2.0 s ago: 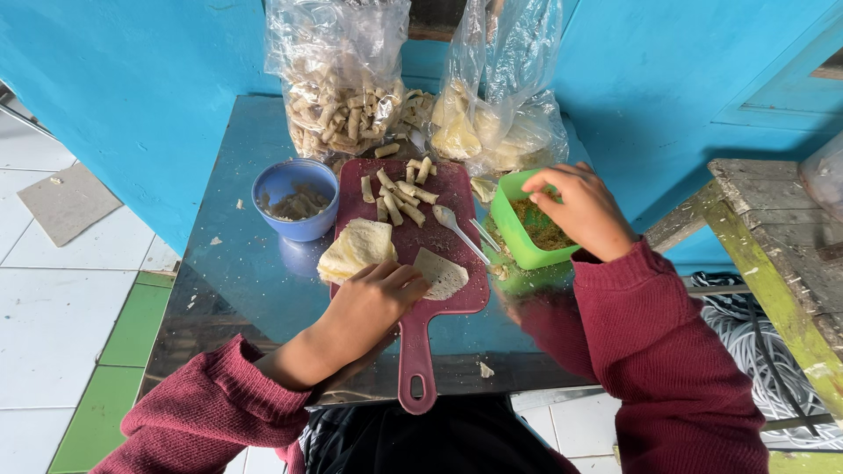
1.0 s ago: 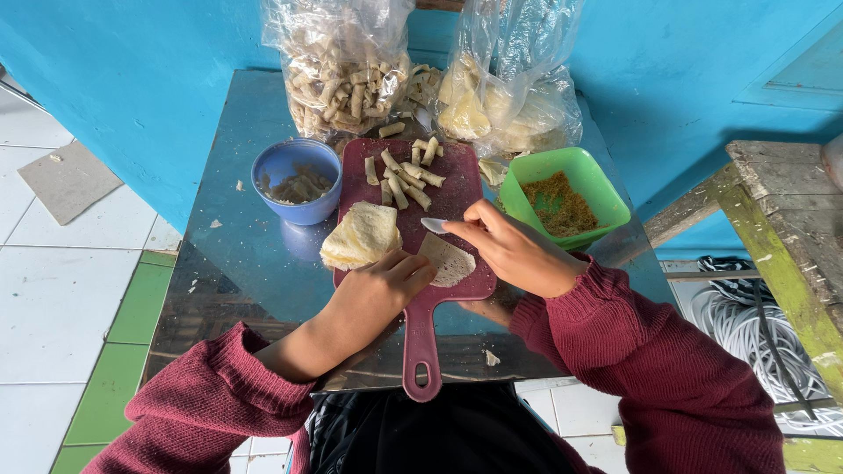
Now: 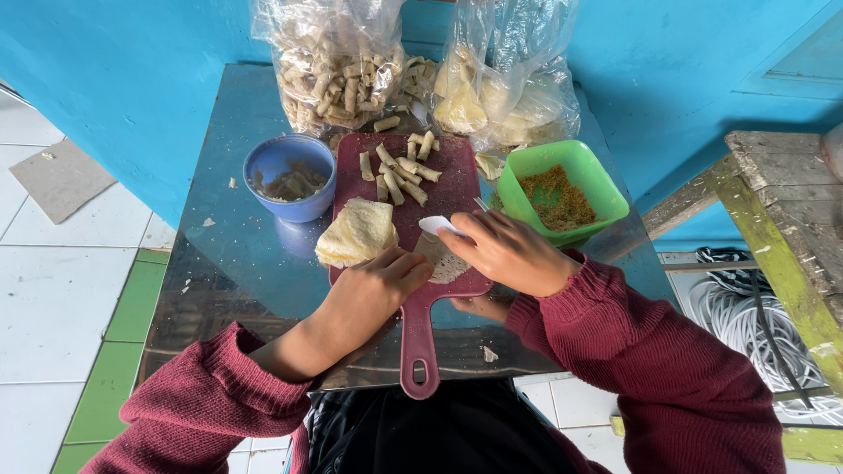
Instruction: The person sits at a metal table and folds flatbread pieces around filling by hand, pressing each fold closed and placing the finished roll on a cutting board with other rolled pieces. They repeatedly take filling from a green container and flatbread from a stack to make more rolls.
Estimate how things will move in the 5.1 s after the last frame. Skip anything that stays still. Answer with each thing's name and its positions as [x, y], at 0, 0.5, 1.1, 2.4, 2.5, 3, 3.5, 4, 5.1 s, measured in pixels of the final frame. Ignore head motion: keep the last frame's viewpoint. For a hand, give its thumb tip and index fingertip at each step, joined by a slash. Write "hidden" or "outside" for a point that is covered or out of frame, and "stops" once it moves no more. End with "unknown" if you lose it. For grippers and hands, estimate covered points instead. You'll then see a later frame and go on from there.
white plastic spoon: [448, 229] [450, 210] [472, 209] stops
right hand: [469, 246]/[450, 229] [476, 230]/[463, 216] [525, 180]/[531, 179] [542, 202]/[536, 199] [545, 194]/[541, 190] [438, 265]/[440, 259] [442, 267]/[436, 263] [433, 271]/[434, 263] [467, 266]/[477, 259]

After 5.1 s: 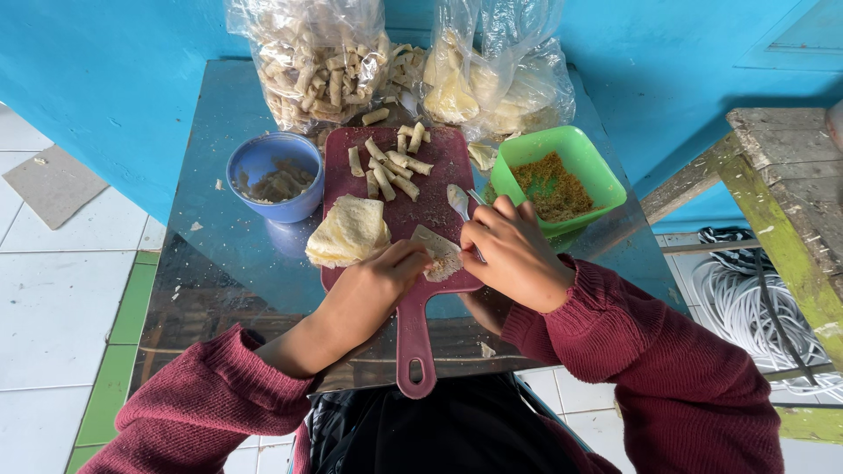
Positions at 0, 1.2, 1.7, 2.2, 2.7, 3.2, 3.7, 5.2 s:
thin flatbread piece: [437, 255] [431, 250] [428, 249] [427, 246] [426, 241] [425, 237] [419, 228] hidden
left hand: [410, 281]/[426, 259] [427, 269]/[418, 256] [418, 271]/[420, 256] [423, 257]/[417, 250] [418, 261]/[416, 248] [406, 261]/[411, 235] [366, 231]/[377, 203] [418, 264]/[419, 250]
right hand: [464, 257]/[474, 251] [441, 261]/[436, 256] [443, 271]/[443, 261] [436, 258]/[436, 251] [438, 261]/[438, 253] [438, 250]/[431, 238] [436, 244]/[421, 219] [466, 224]/[473, 206]

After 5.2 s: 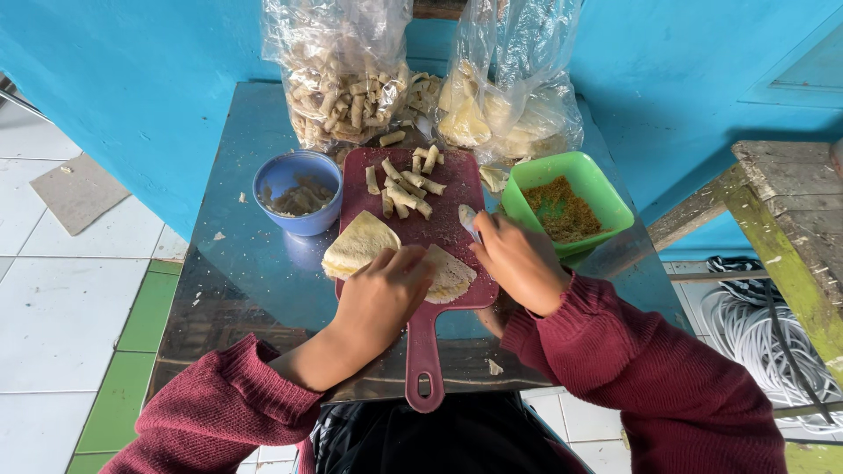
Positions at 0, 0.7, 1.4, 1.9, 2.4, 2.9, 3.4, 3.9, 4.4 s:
white plastic spoon: [472, 226] [457, 246] [467, 229] stops
left hand: [427, 281]/[428, 267] [428, 296]/[435, 278] [428, 297]/[434, 278] [424, 296]/[412, 273] [428, 285]/[409, 278] [431, 283]/[418, 277] [441, 293]/[419, 280] [431, 282]/[418, 269] [435, 277]/[425, 266]
right hand: [475, 244]/[482, 227] [474, 258]/[448, 251] [477, 251]/[469, 237] [550, 237]/[531, 219] [546, 231]/[538, 219] [512, 221]/[514, 217] [450, 280]/[441, 274] [443, 281]/[447, 275] [464, 268]/[471, 263]

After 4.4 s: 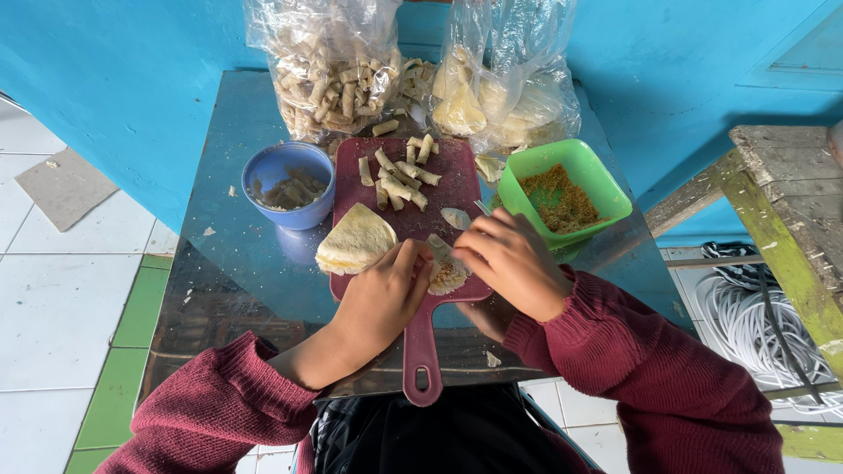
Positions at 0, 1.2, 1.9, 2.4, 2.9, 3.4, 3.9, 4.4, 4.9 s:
thin flatbread piece: [444, 269] [440, 266] [439, 262] [437, 255] [437, 254] [436, 248] [429, 238] [427, 188] hidden
left hand: [431, 269]/[421, 258] [436, 294]/[431, 276] [432, 275]/[428, 268] [424, 278]/[425, 270] [416, 276]/[428, 256] [411, 274]/[425, 245] [416, 263]/[420, 224] [399, 229]/[397, 185] [385, 213]/[391, 187]
right hand: [460, 260]/[467, 254] [454, 277]/[447, 271] [453, 275]/[452, 268] [449, 282]/[448, 272] [439, 298]/[449, 263] [447, 257]/[445, 243] [452, 262]/[435, 228] [434, 197]/[434, 183] [445, 213]/[441, 209]

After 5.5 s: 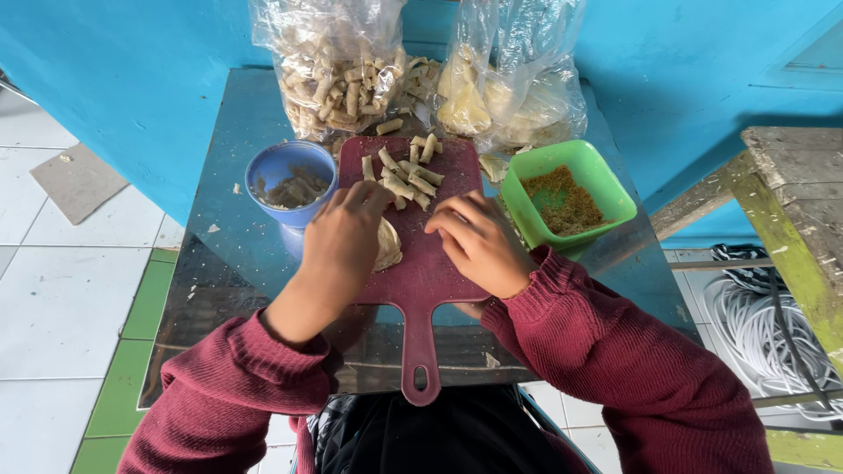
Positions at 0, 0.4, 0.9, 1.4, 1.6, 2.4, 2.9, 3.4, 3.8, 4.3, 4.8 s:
left hand: [364, 219]/[386, 200] [387, 241]/[384, 215] [380, 236]/[376, 229] [373, 232]/[370, 226] [371, 233]/[376, 221] [371, 242]/[377, 231] [383, 245]/[381, 238] [379, 254]/[382, 244] [384, 241]/[392, 229] [382, 243]/[381, 231] [384, 234]/[385, 220]
right hand: [443, 234]/[434, 230] [441, 239]/[430, 231] [436, 244]/[423, 237] [422, 272]/[389, 260] [418, 273]/[385, 259] [423, 279]/[388, 263] [425, 289]/[390, 268] [424, 299]/[392, 277] [438, 271]/[412, 258] [423, 256]/[407, 245] [401, 248]/[404, 241]

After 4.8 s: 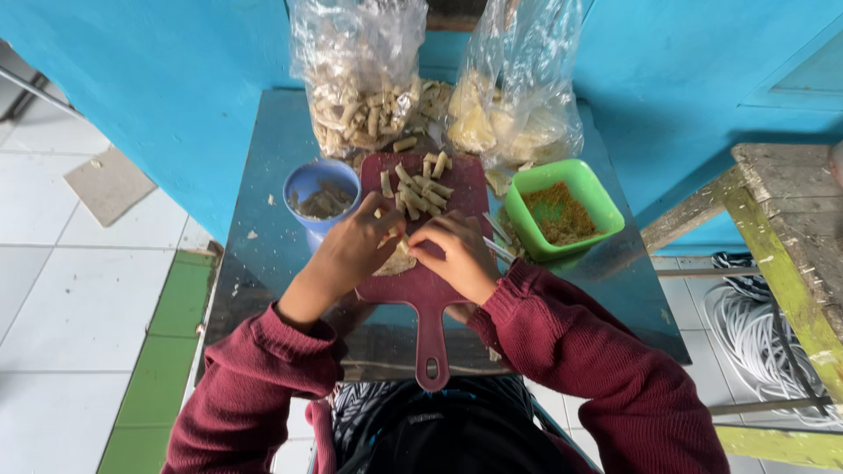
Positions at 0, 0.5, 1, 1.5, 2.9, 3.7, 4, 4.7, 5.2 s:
white plastic spoon: [493, 246] [493, 246] [493, 246] [493, 246] [467, 238] [466, 245] [468, 230] stops
thin flatbread piece: [398, 257] [400, 252] [392, 241] [383, 236] [451, 271] stops
left hand: [397, 240]/[399, 228] [404, 243]/[391, 208] [379, 230]/[380, 209] [375, 228]/[372, 208] [426, 265]/[438, 249] [434, 281]/[433, 270] [431, 279]/[432, 268] [432, 276]/[439, 253] [429, 273]/[438, 259]
right hand: [413, 253]/[416, 246] [410, 243]/[409, 237] [419, 242]/[421, 230] [404, 255]/[381, 240] [480, 243]/[475, 229] [478, 260]/[467, 249] [485, 249]/[470, 229] [560, 203]/[546, 192] [548, 227]/[571, 229]

